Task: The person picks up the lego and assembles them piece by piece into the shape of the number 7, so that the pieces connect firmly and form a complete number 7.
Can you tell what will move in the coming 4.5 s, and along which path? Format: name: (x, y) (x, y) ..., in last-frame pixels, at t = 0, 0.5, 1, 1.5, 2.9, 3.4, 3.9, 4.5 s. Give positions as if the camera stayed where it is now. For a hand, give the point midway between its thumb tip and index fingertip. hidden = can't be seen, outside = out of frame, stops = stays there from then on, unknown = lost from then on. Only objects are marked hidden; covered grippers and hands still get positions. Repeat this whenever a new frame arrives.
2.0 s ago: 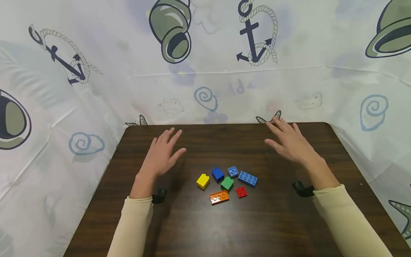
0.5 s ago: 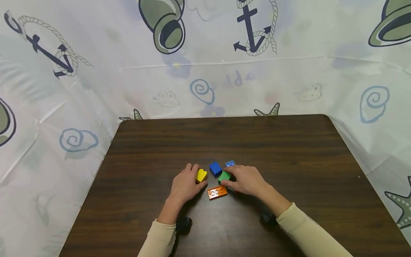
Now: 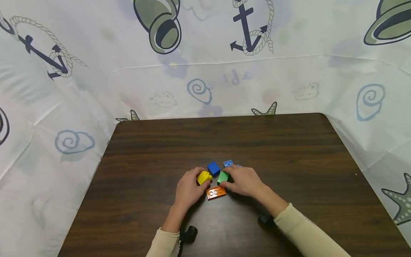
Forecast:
green square brick: (223, 177) (225, 179) (223, 176) (215, 173) (212, 175) stops
right hand: (216, 177) (217, 179) (216, 175) (207, 174) (204, 177) (204, 177) (205, 176) (208, 174)

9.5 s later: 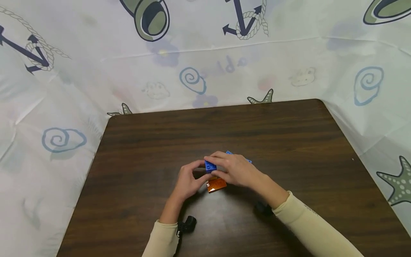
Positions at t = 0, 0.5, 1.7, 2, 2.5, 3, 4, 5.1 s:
orange long flat brick: (216, 185) (216, 185) (216, 185) (216, 185) (216, 185) (216, 185) (220, 191) (226, 186)
right hand: (203, 167) (204, 167) (203, 166) (203, 167) (217, 151) (236, 155) (213, 191) (219, 182)

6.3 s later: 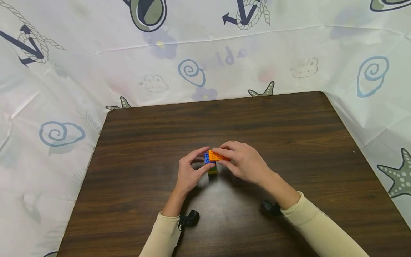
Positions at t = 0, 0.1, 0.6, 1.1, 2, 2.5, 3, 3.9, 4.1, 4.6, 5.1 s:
dark blue square brick: (208, 159) (208, 161) hidden hidden hidden (214, 166) (214, 165) (214, 165) (214, 164) (213, 165) hidden

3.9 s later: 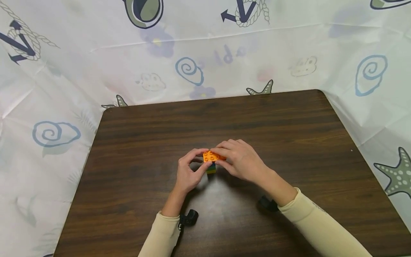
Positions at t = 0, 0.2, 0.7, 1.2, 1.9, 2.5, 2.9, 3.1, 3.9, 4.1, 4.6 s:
red square flat brick: hidden hidden hidden hidden (245, 173) (245, 174) (235, 165) (230, 159) stops
left hand: (204, 157) (204, 157) (203, 157) (210, 156) (214, 156) stops
right hand: (209, 157) (208, 157) (209, 158) (212, 157) (242, 171) (239, 175) (231, 166) (225, 161) (222, 159) stops

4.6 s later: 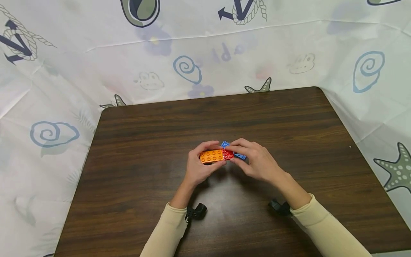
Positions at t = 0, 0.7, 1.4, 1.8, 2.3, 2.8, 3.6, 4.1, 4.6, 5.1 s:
light blue long brick: (240, 155) (240, 155) (238, 150) (243, 148) (225, 150) (220, 154) (223, 149) stops
right hand: (223, 155) (223, 155) (235, 150) (238, 149) (221, 151) (215, 155) (213, 149) stops

